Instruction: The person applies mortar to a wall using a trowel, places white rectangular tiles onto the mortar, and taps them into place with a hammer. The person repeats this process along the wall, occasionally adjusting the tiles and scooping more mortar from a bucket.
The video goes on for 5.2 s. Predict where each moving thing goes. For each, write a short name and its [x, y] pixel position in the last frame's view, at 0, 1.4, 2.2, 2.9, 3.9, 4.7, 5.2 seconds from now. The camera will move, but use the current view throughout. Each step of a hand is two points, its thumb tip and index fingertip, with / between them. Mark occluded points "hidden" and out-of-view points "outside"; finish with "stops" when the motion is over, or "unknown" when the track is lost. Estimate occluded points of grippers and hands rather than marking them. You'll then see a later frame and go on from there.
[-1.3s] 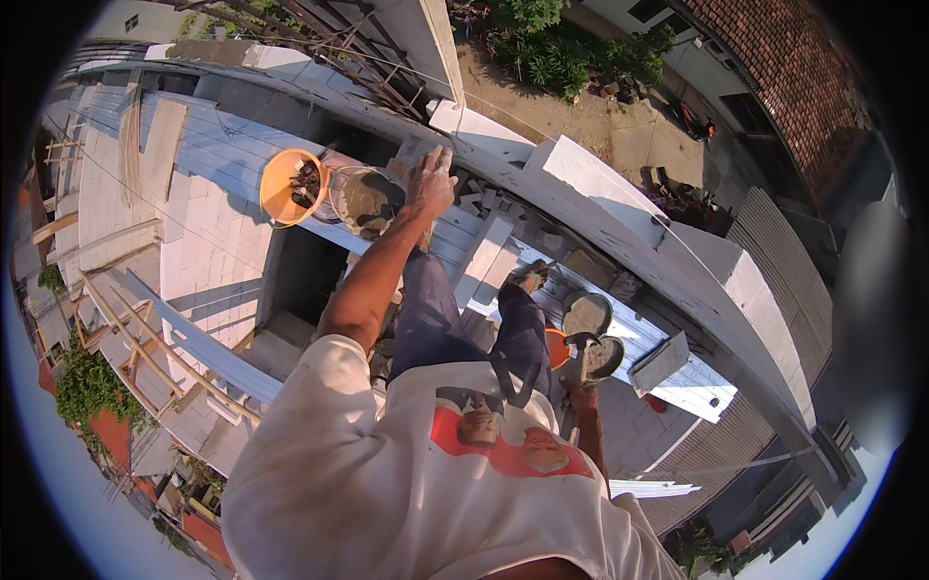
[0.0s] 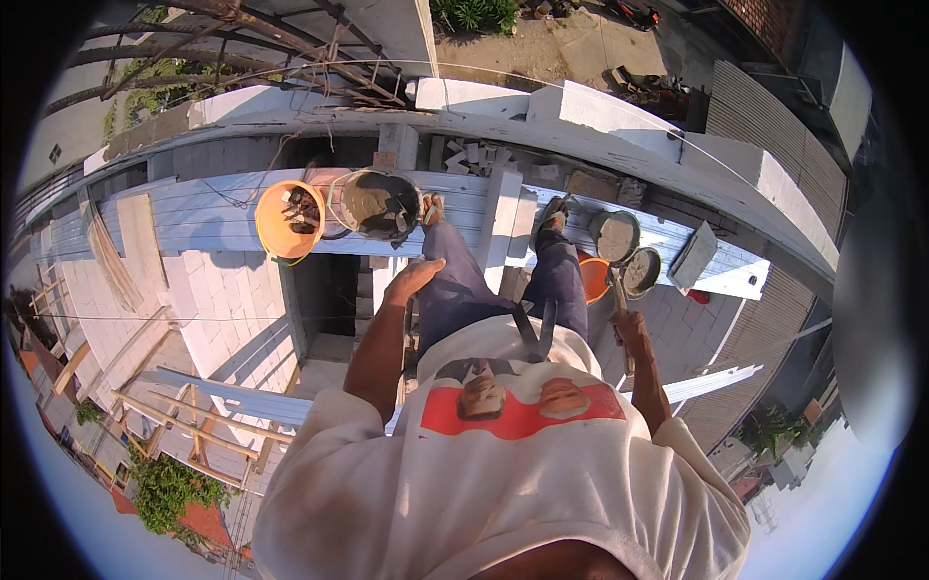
wooden-handled hammer: [618, 294] [563, 236] [566, 228] [565, 229] hidden hidden hidden
mortar bucket with green handle: [377, 204] [377, 204] [377, 204] [377, 204] [377, 204] [377, 204] [410, 199]
short white block: [521, 225] [521, 225] [521, 225] [521, 212] [565, 233] stops
left hand: [441, 265]/[428, 261] [403, 273]/[397, 236] [440, 254]/[436, 236] [478, 202]/[483, 214] [384, 177]/[372, 155] [313, 191]/[307, 194] [403, 196]/[394, 208]
right hand: [612, 317]/[613, 323] [543, 248]/[545, 248] [531, 239]/[546, 242] [480, 235]/[519, 219] [529, 239]/[568, 232] [449, 260]/[462, 247] [457, 267]/[463, 261]

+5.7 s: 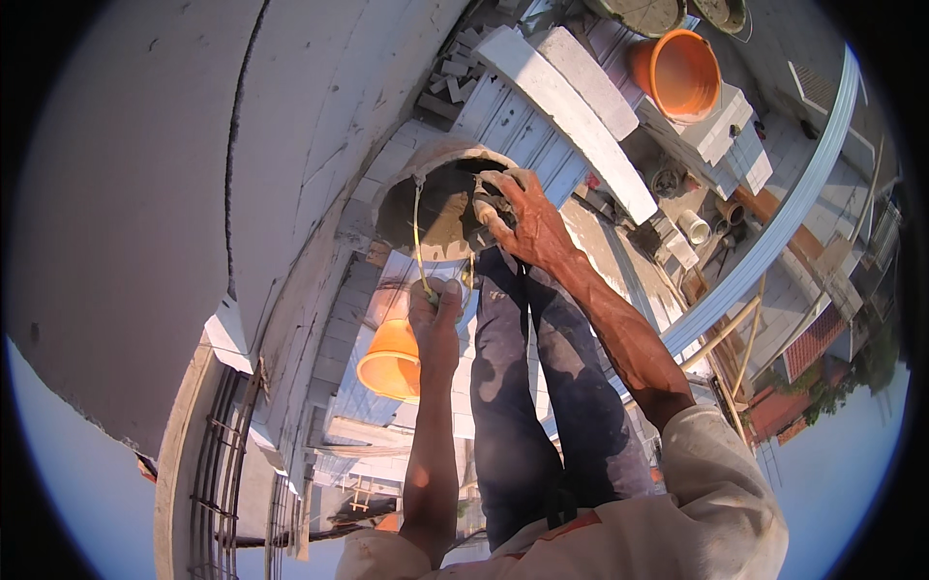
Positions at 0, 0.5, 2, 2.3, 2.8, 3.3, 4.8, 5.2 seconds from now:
mortar trowel: [482, 210] [527, 158] [473, 235] [308, 323] [261, 273] [276, 240] [510, 137] [508, 164]
mortar bucket with green handle: [443, 203] [487, 157] [482, 166] stops
left hand: [447, 283]/[449, 292] [544, 184]/[528, 199] [464, 421]/[402, 397] [448, 393]/[397, 379] [455, 391]/[410, 380] [463, 391]/[417, 383] [466, 402]/[412, 392] [471, 402]/[417, 389]
right hand: [491, 220]/[496, 180] [536, 173]/[541, 166] [494, 303]/[505, 285] [361, 383]/[349, 361] [324, 329]/[298, 304] [342, 310]/[310, 277] [520, 163]/[525, 162] [534, 195]/[544, 185]

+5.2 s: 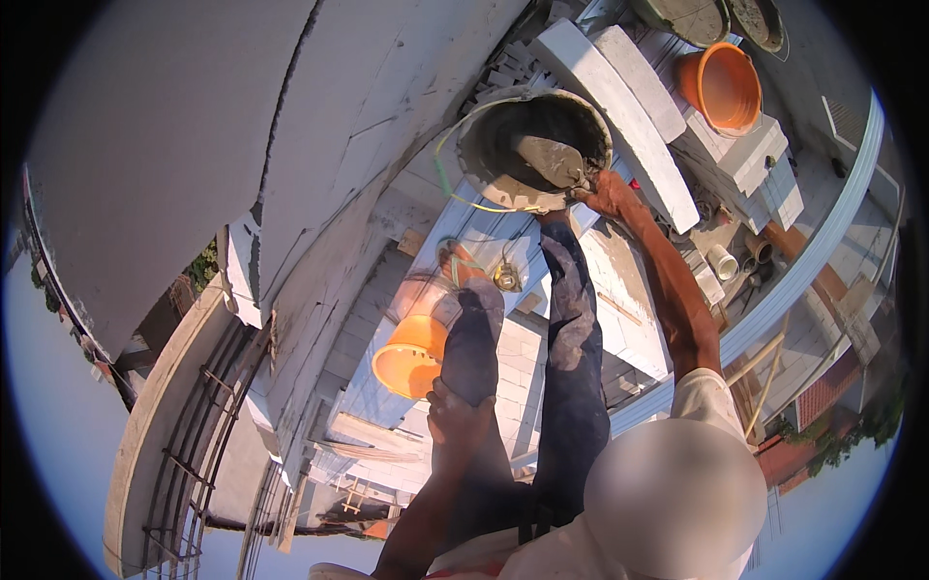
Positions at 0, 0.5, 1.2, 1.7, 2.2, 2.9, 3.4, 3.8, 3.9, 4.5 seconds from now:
mortar trowel: [555, 162] [373, 247] [315, 289] [535, 195] [533, 152] [547, 173] [351, 263] [275, 224] [252, 238] [215, 304]
left hand: [491, 401]/[435, 381] [495, 395]/[438, 376] [500, 397]/[463, 380] [494, 399]/[438, 381] [488, 403]/[433, 383] [488, 398]/[431, 379] [473, 392]/[430, 366] [444, 403]/[430, 385] [439, 406]/[432, 390] [450, 387]/[438, 371]
right hand: [578, 194]/[589, 186] [423, 300]/[419, 285] [381, 282]/[348, 268] [544, 235]/[560, 225] [547, 167]/[550, 168] [566, 202]/[575, 189] [398, 329]/[417, 303] [305, 288]/[339, 296] [284, 310]/[319, 328] [223, 379]/[272, 375]

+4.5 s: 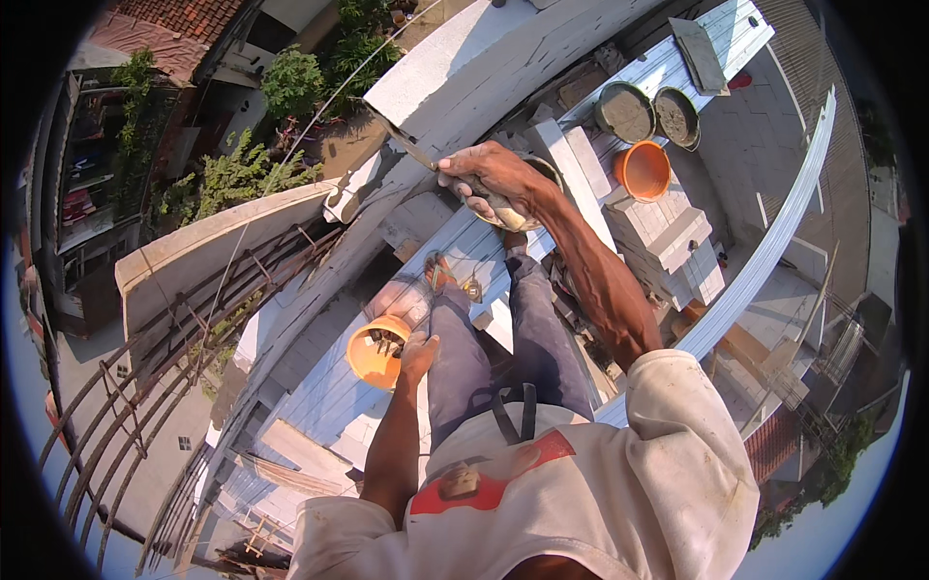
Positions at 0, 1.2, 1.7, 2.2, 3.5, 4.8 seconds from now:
mortar trowel: [418, 154] [520, 207] stops
short white block: [588, 162] [593, 149] [625, 169] [587, 241] [332, 216] [339, 185]
left hand: [438, 337]/[424, 332] [465, 336]/[434, 320] [466, 331]/[430, 317] [453, 330]/[433, 318] [465, 342]/[463, 341] [469, 351]/[462, 351]
right hand: [445, 165]/[448, 184] [588, 163]/[616, 144] [635, 204]/[650, 179] [619, 280]/[621, 230] [384, 191]/[320, 176] [374, 163]/[323, 145]

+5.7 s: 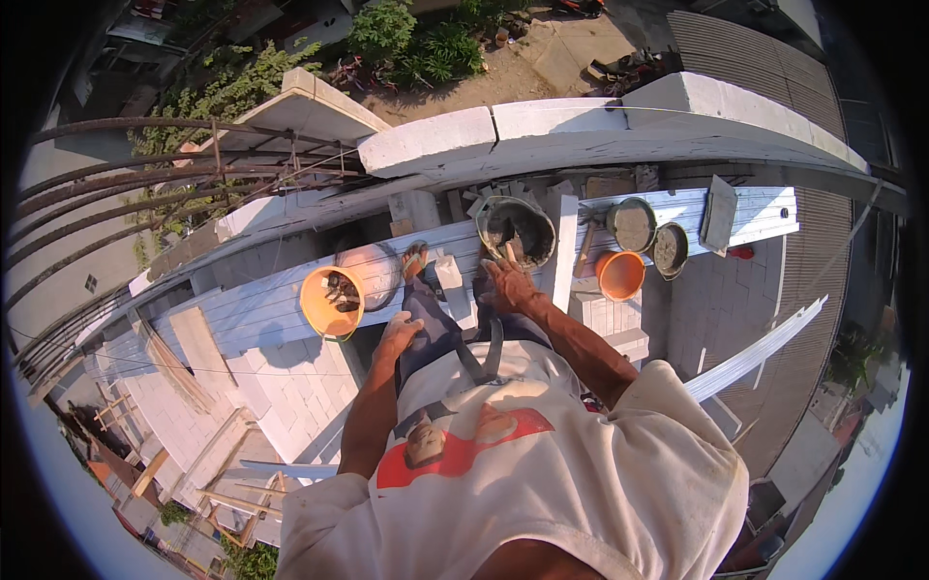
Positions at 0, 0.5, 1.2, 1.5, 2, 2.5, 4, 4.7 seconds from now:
wooden-handled hammer: [588, 239] [588, 239] [584, 240] [584, 238] [595, 258] [563, 248] [449, 141] [497, 151]
left hand: [423, 327]/[411, 317] [422, 333]/[401, 302] [417, 304]/[408, 290] [416, 304]/[410, 290] [403, 299]/[391, 287] [380, 193]/[366, 195] [373, 173]/[372, 183] [372, 173]/[364, 175]
right hand: [480, 300]/[487, 264] [479, 323]/[498, 319] [572, 264]/[584, 262] [573, 263]/[581, 262] [575, 279]/[574, 285] [554, 272]/[557, 272] [469, 173]/[461, 157] [519, 177]/[504, 163]

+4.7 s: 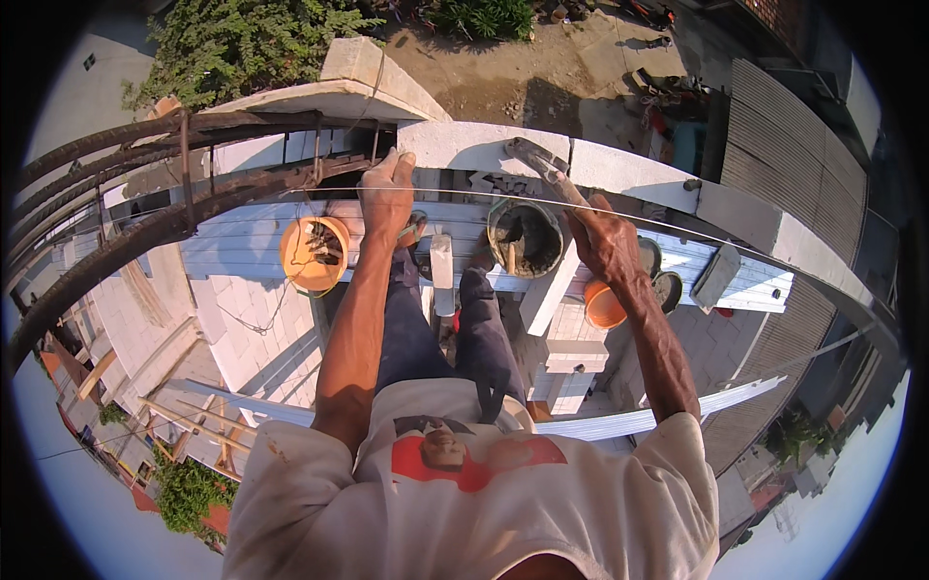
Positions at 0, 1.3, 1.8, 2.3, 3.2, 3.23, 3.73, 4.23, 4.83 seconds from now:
wooden-handled hammer: [559, 180] [579, 179] [540, 184] [532, 323] [584, 261] stops
short white block: [479, 148] [480, 148] [475, 144] [434, 133] stops
left hand: [411, 156]/[398, 150] [410, 154]/[401, 151] [399, 152]/[395, 146] [400, 272]/[386, 256] [411, 301]/[396, 276] stops
right hand: [575, 225]/[566, 205] [593, 225]/[590, 189] [561, 233]/[562, 191] [523, 331]/[525, 333] [569, 275]/[579, 275] [561, 274]/[570, 274] [507, 252]/[506, 254] [508, 259]/[508, 259] [508, 272]/[511, 274]

